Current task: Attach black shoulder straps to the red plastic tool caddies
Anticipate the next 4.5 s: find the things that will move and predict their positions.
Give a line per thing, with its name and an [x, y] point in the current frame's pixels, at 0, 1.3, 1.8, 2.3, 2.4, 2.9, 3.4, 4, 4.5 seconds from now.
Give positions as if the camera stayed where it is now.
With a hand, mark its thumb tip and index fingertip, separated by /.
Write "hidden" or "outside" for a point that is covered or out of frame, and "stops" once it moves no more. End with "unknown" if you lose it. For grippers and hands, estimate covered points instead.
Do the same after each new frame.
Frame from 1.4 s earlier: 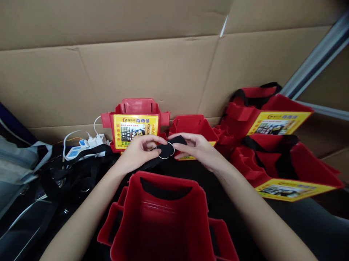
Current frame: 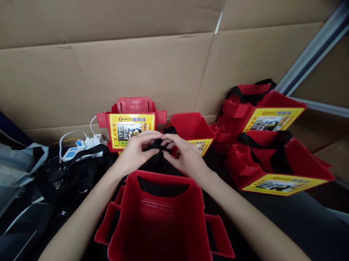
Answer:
black shoulder strap with metal rings: [160, 146] [159, 140] [166, 142] [163, 137] [163, 137] [160, 141] [161, 149] [157, 151] [157, 147]
left hand: [159, 150]/[165, 137] [161, 151]/[163, 143] [160, 147]/[159, 140] [163, 150]/[162, 137] [163, 150]/[165, 139] [161, 143]/[159, 135] [169, 159]/[170, 138] [168, 159]/[168, 145] [168, 153]/[167, 144]
right hand: [166, 151]/[161, 137] [173, 131]/[172, 124] [163, 150]/[160, 144] [164, 144]/[156, 139] [163, 145]/[157, 138] [166, 145]/[166, 133] [174, 154]/[167, 144] [171, 152]/[163, 141] [170, 146]/[163, 141]

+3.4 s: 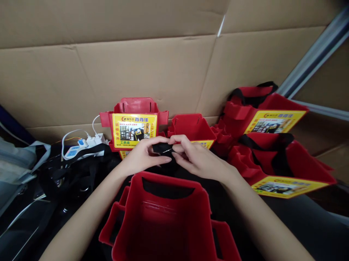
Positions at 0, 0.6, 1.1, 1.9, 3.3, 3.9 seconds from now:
black shoulder strap with metal rings: [162, 149] [159, 150] [159, 147] [164, 153] [164, 155] [163, 165]
left hand: [171, 159]/[171, 138] [170, 159]/[170, 145] [170, 153]/[169, 144] [170, 166]/[169, 147] [162, 153]/[164, 140] [163, 141]/[164, 151]
right hand: [176, 154]/[169, 144] [173, 152]/[166, 141] [172, 146]/[165, 141] [174, 158]/[178, 153] [171, 159]/[183, 157] [172, 163]/[179, 160]

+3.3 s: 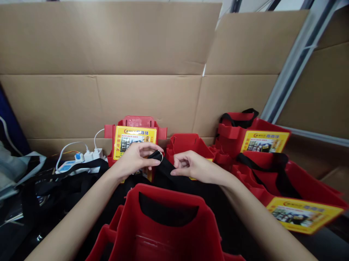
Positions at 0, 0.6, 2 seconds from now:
black shoulder strap with metal rings: [162, 166] [161, 177] [187, 196]
left hand: [161, 163]/[163, 151] [162, 151]/[162, 163] [174, 247]/outside
right hand: [169, 172]/[181, 170] [171, 176]/[178, 173] [181, 159]/[169, 153]

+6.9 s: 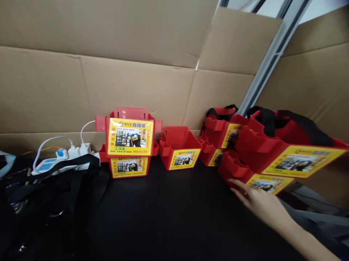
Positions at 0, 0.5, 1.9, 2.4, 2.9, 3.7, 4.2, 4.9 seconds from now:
red plastic tool caddy with yellow label: [180, 149] [180, 149] [183, 148] [193, 197] [189, 204] [179, 220] stops
black shoulder strap with metal rings: hidden hidden hidden outside [60, 232] [161, 138] stops
right hand: [235, 187]/[230, 180] [163, 202]/[153, 186] [192, 159]/[189, 151] [215, 230]/[202, 212] unknown

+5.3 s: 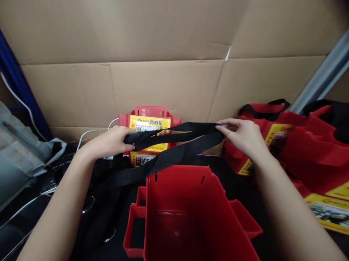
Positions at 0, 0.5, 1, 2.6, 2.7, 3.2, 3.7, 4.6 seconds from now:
black shoulder strap with metal rings: [176, 136] [183, 140] [165, 142] [201, 147] [231, 154] [215, 144] [204, 152] [246, 110]
left hand: [134, 145]/[138, 142] [135, 148]/[136, 143] [174, 149]/[169, 138] [122, 105]/[116, 95] [149, 125]/[146, 113] [144, 169]/[147, 165] [97, 185]/[101, 189] [192, 147]/[186, 156]
right hand: [217, 128]/[217, 126] [231, 136]/[227, 136] [177, 152]/[169, 131] [297, 102]/[286, 89] [262, 104]/[251, 96] [201, 129]/[201, 134] [201, 149]/[196, 150] [287, 102]/[287, 93]

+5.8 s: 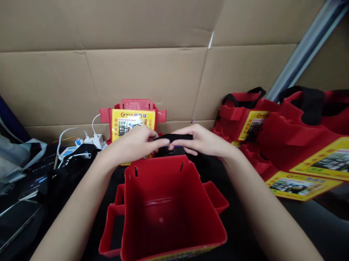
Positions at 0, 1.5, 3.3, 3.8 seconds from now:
red plastic tool caddy with yellow label: [165, 209] [148, 198] [157, 192] [165, 206]
black shoulder strap with metal rings: [172, 141] [191, 166] [130, 193] [183, 209]
left hand: [168, 148]/[162, 152] [146, 160]/[139, 165] unknown
right hand: [173, 142]/[165, 143] [173, 155]/[167, 158] [179, 157]/[174, 161] [187, 172]/[166, 166]

